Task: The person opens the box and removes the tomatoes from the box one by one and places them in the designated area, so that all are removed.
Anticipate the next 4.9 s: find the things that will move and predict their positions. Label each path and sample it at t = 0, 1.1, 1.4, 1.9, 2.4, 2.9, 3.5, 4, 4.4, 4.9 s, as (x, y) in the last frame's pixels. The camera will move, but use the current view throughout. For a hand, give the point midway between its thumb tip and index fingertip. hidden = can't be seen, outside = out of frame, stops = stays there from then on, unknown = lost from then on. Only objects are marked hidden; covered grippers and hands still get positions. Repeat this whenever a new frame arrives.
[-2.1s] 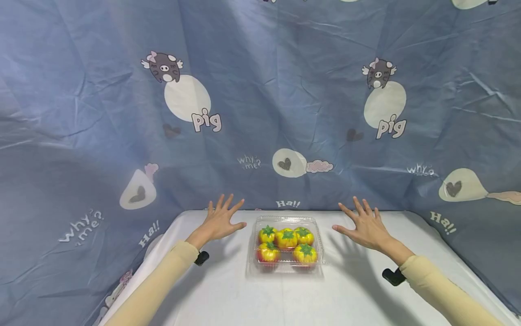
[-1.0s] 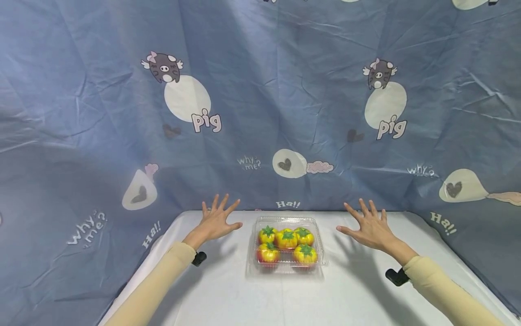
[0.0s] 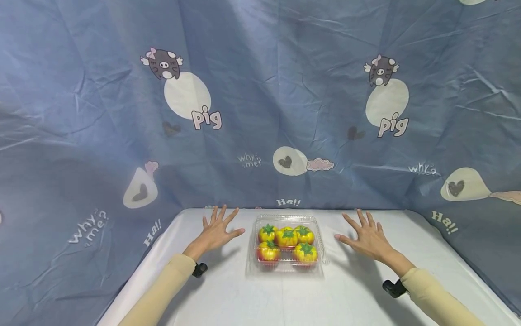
right hand: (335, 225) (324, 239) (320, 241) (320, 243) (321, 246) (322, 248) (324, 248) (325, 246) (321, 246) (321, 248)

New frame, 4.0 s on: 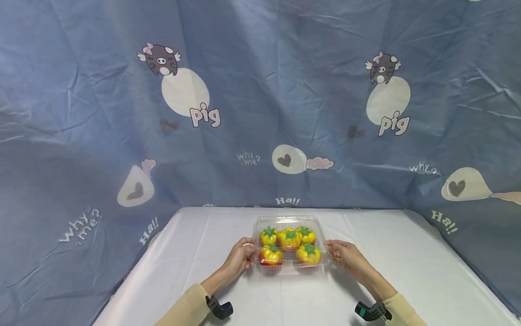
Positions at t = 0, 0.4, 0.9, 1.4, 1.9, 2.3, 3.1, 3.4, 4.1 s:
right hand: (323, 244) (319, 245) (318, 247) (318, 247) (320, 247) (320, 247) (320, 251) (320, 252) (322, 258)

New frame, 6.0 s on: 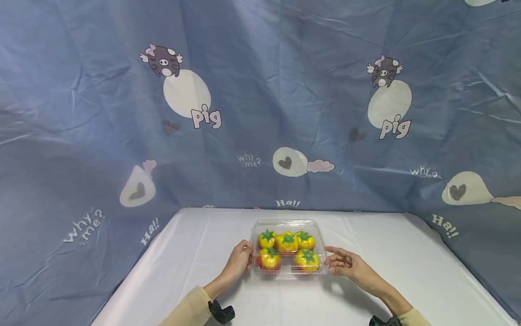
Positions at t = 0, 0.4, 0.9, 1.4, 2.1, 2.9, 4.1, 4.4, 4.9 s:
left hand: (247, 249) (247, 249) (246, 247) (245, 237) (245, 215) (248, 210) (249, 224) (246, 227) (248, 233)
right hand: (324, 259) (323, 252) (321, 252) (321, 239) (318, 222) (315, 216) (316, 224) (319, 228) (318, 233)

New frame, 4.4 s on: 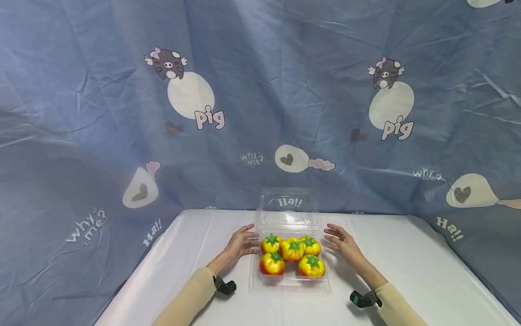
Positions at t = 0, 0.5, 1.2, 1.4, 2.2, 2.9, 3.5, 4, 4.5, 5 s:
left hand: (248, 229) (251, 235) (252, 241) stops
right hand: (322, 230) (321, 235) (324, 240) (325, 239) (325, 237) (322, 235) (312, 235) (305, 237) (299, 241) (295, 244)

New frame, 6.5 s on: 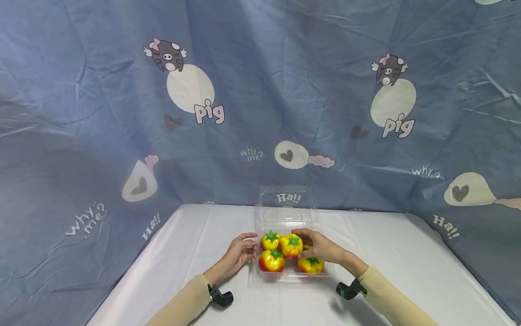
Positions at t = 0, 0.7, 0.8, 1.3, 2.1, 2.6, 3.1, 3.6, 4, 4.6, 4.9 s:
yellow-red tomato: (291, 245) (290, 246) (290, 246) (289, 245) (294, 243) (298, 242) (303, 242) (310, 243) (318, 240) (334, 231) (341, 227)
right hand: (288, 244) (288, 245) (288, 245) (286, 244) (292, 240) (297, 239) (301, 239) (310, 240) (317, 238) (333, 229) (340, 226)

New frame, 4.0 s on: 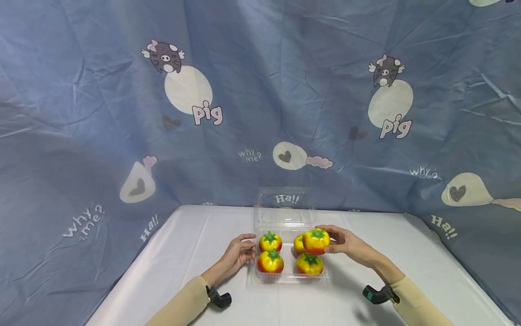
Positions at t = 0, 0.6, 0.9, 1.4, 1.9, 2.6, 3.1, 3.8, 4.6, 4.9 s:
yellow-red tomato: (316, 241) (332, 231) (339, 228) (350, 226) (353, 227) (355, 232) stops
right hand: (316, 239) (331, 230) (338, 227) (348, 225) (352, 227) (354, 232) (354, 235) stops

